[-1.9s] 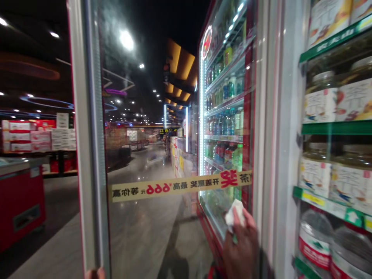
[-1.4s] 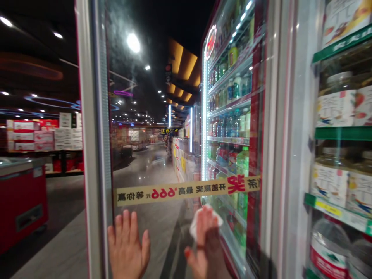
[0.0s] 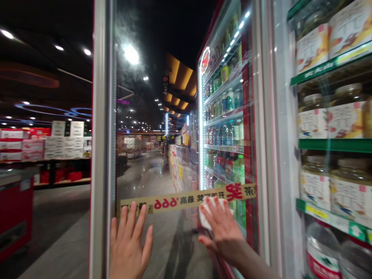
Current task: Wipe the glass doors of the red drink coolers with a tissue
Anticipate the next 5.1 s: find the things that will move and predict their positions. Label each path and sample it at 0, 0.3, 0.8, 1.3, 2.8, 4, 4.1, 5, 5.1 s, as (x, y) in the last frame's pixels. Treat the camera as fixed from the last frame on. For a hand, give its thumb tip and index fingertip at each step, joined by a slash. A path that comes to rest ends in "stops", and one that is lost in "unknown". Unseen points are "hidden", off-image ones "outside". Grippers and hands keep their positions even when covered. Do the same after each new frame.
white tissue: (210, 215) (203, 184) (147, 214) (136, 223) hidden (239, 238) (204, 251) (209, 231) (176, 267)
glass cooler door with yellow banner: (185, 163) (190, 163) (192, 162) (194, 162) (180, 165) (188, 164) (187, 165) (190, 167) (190, 167)
left hand: (150, 227)/(145, 208) (147, 226)/(143, 209) (146, 234)/(123, 221) (138, 255)/(111, 239) (152, 233)/(150, 215) outside/(146, 268) outside/(145, 269) outside/(145, 269) outside/(145, 269)
right hand: (199, 230)/(202, 202) (189, 207)/(199, 180) (153, 224)/(142, 204) (129, 243)/(118, 228) unknown

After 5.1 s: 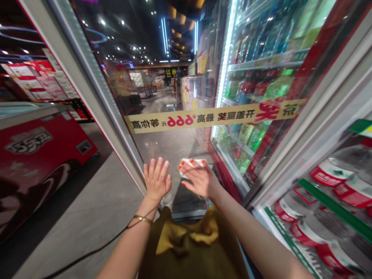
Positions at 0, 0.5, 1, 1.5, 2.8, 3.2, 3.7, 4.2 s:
white tissue: (192, 165) (190, 175) (193, 173) (175, 152) (185, 164) (176, 169) (197, 165) (194, 174)
glass cooler door with yellow banner: (208, 81) (209, 78) (211, 75) (213, 67) (219, 62) (223, 59) (215, 64) (219, 62)
left hand: (169, 174)/(168, 164) (169, 171)/(168, 161) (170, 172)/(169, 160) (181, 171)/(171, 153) (189, 166)/(178, 158) (185, 169)/(173, 166) (200, 168)/(192, 160) (195, 174)/(186, 167)
right hand: (188, 177)/(184, 164) (186, 183)/(181, 173) (190, 181)/(181, 174) (174, 171)/(162, 154) (234, 169)/(232, 161) (225, 176)/(228, 168) (236, 170)/(246, 162) (221, 182)/(221, 175)

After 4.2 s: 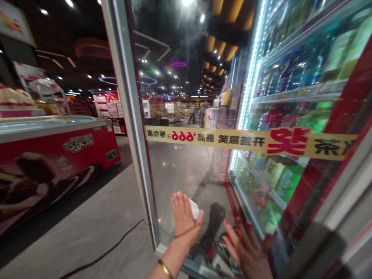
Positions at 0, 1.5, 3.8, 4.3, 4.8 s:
white tissue: (192, 209) (237, 223) (162, 174) (168, 170) (185, 186)
glass cooler door with yellow banner: (232, 91) (221, 90) (230, 90) (224, 94) (210, 91)
left hand: (194, 211)/(183, 198) (231, 224)/(243, 213) (175, 180)/(155, 165) (179, 182)/(166, 162) (188, 195)/(175, 171)
right hand: (227, 234)/(226, 223) (257, 227)/(269, 220) (245, 234)/(246, 230) (239, 226)/(248, 216) (219, 236)/(228, 214)

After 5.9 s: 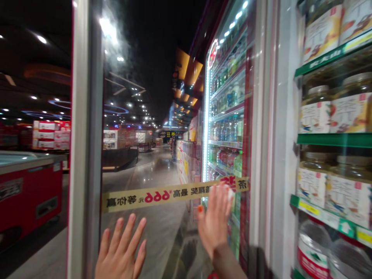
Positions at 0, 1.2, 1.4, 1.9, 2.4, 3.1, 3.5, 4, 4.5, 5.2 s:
white tissue: (226, 197) (235, 144) (190, 150) (183, 142) (177, 146) (243, 104) (179, 125) (157, 74) (147, 72) (160, 156)
glass cooler door with yellow banner: (176, 157) (172, 153) (176, 155) (179, 153) (179, 152) (180, 153) (180, 153) (181, 149) stops
left hand: (140, 239)/(144, 221) (139, 200)/(126, 182) (140, 194)/(127, 176) (152, 178)/(137, 158) (150, 178)/(138, 158) (149, 177)/(137, 158) (151, 177)/(124, 161) (147, 184)/(116, 171) (144, 187)/(112, 176) (140, 175)/(129, 157)
right hand: (199, 207)/(212, 188) (211, 144)/(222, 127) (176, 168)/(182, 140) (170, 164)/(170, 137) (168, 173)/(162, 147) (221, 97)/(233, 88) (162, 145)/(157, 123) (136, 98)/(133, 78) (116, 96)/(124, 73) (157, 177)/(143, 161)

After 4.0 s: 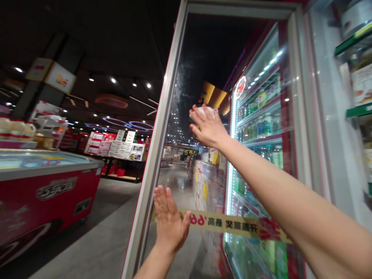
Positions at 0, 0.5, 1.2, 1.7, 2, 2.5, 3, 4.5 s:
white tissue: (205, 114) (196, 112) (199, 182) (240, 199) (238, 243) (204, 191) (206, 138) (188, 155)
glass cooler door with yellow banner: (222, 180) (223, 180) (223, 181) (216, 182) (214, 181) (222, 183) (222, 179) (228, 178)
left hand: (187, 209)/(168, 192) (183, 212)/(163, 195) (180, 198)/(177, 180) (183, 202)/(182, 182) (183, 202)/(182, 182) (183, 203)/(175, 184) (182, 205)/(172, 186) (180, 204)/(168, 184)
right hand: (187, 131)/(186, 116) (172, 129)/(179, 112) (195, 203)/(185, 184) (226, 220)/(224, 198) (230, 268)/(229, 240) (203, 212)/(191, 191) (192, 172)/(184, 155) (180, 175)/(175, 159)

